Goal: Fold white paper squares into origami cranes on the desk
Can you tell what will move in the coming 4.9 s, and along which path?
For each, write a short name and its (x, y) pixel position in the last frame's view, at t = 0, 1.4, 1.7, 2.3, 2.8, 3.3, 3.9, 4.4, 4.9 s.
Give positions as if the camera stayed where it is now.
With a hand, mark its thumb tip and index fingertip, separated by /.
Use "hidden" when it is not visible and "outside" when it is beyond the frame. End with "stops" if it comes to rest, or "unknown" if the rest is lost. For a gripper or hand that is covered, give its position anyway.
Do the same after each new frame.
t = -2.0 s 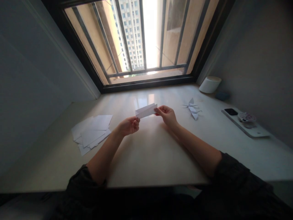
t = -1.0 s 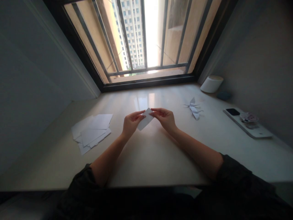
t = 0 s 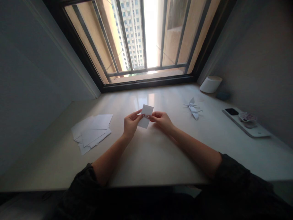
white paper square with folds: (146, 116) (147, 111) (149, 112) (150, 118) (148, 115) (146, 110) (147, 112) stops
left hand: (145, 114)/(142, 109) (149, 118)/(149, 120) (150, 120)/(150, 123) (151, 124)/(149, 127) (144, 118)/(141, 115) (144, 115)/(144, 115) (142, 113)/(141, 113) (135, 109)/(135, 110) (134, 110)/(135, 110)
right hand: (148, 116)/(149, 118) (151, 113)/(151, 117) (153, 110)/(156, 117) (158, 105)/(155, 105) (152, 113)/(153, 114) (150, 114)/(150, 114) (145, 120)/(145, 121) stops

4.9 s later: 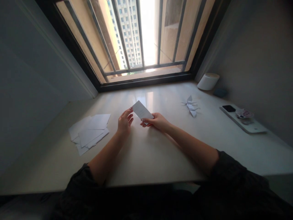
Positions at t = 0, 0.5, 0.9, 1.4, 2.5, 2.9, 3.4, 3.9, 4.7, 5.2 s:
white paper square with folds: (142, 112) (146, 109) (144, 111) (145, 112) (145, 113) (143, 111) (145, 111) (145, 113) (144, 118) (145, 119)
left hand: (132, 109)/(132, 109) (136, 109)/(137, 109) (139, 111)/(140, 114) (139, 112)/(138, 111) (141, 115)/(142, 115) (138, 115)/(139, 113) (139, 113)/(143, 116) (144, 116)/(142, 112) stops
right hand: (142, 120)/(141, 121) (146, 113)/(144, 116) (150, 109)/(144, 117) (149, 111)/(148, 112) (152, 108)/(153, 111) (152, 109)/(151, 109) (149, 112)/(149, 112) (148, 113)/(149, 114) (148, 112)/(148, 114) (150, 110)/(151, 114)

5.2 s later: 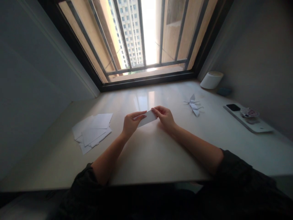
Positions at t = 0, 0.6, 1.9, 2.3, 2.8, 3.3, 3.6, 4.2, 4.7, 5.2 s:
white paper square with folds: (147, 118) (145, 117) (148, 114) (146, 114) (145, 114) (146, 111) (146, 112) (146, 112) (145, 112) (144, 112)
left hand: (146, 116)/(146, 112) (145, 114)/(144, 110) (145, 114)/(143, 109) (142, 112)/(140, 107) (142, 112)/(139, 107) (146, 116)/(147, 116) (148, 117)/(149, 118) (148, 118)/(148, 119) (146, 117)/(146, 117) (139, 110)/(135, 106)
right hand: (152, 109)/(153, 113) (151, 111)/(150, 108) (147, 115)/(148, 117) (146, 115)/(148, 119) (146, 117)/(149, 120) (149, 113)/(150, 117) (150, 112)/(151, 116) (155, 108)/(156, 113) (157, 104)/(153, 108) (147, 118)/(149, 120)

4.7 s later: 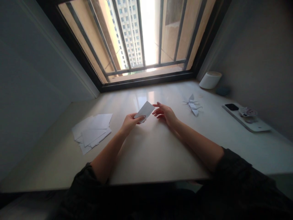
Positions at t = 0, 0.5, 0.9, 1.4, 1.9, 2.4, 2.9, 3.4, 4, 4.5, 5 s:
left hand: (146, 116)/(146, 117) (139, 110)/(135, 106) (144, 114)/(145, 115) (140, 110)/(139, 111) (134, 107)/(134, 108) (141, 110)/(141, 112) (135, 107)/(137, 111) (124, 104)/(130, 106) (141, 112)/(136, 104) stops
right hand: (157, 104)/(153, 107) (147, 118)/(149, 120) (147, 115)/(148, 119) (145, 118)/(147, 121) (144, 119)/(146, 123) (145, 118)/(146, 122) (144, 120)/(146, 125) (144, 120)/(147, 125) (152, 109)/(151, 105) (148, 117)/(147, 109) (151, 112)/(154, 102)

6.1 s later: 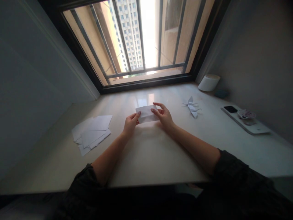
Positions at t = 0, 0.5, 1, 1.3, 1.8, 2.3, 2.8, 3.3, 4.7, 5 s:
white paper square with folds: (147, 114) (149, 119) (148, 117) (147, 115) (150, 117) (149, 118) (149, 120) (149, 120) (144, 119) (145, 118)
left hand: (141, 112)/(144, 114) (142, 113)/(143, 113) (140, 113)/(138, 109) (141, 114)/(138, 109) (144, 117)/(145, 115) (145, 117)/(141, 108) (144, 117)/(145, 112) (144, 116)/(145, 112) (142, 114)/(143, 113) (143, 115)/(143, 115)
right hand: (152, 110)/(153, 105) (152, 110)/(153, 107) (153, 110)/(153, 106) (153, 110)/(154, 104) (153, 111)/(153, 105) (152, 112)/(151, 107) (151, 113)/(150, 108) (150, 114)/(149, 109) (147, 117)/(148, 114) (148, 115)/(149, 112)

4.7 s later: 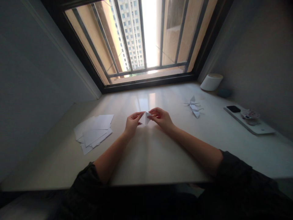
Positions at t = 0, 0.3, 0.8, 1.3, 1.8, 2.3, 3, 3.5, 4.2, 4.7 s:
left hand: (143, 114)/(144, 113) (145, 114)/(145, 115) (145, 113)/(147, 118) (148, 120)/(149, 116) (147, 117)/(147, 114) (147, 116)/(146, 114) (145, 114)/(146, 114) (146, 115)/(147, 114) (148, 116)/(147, 114) (148, 117)/(148, 115)
right hand: (148, 116)/(150, 113) (150, 114)/(150, 112) (151, 114)/(150, 112) (151, 114)/(150, 110) (152, 112)/(150, 111) (152, 111)/(149, 115) (150, 114)/(151, 118) stops

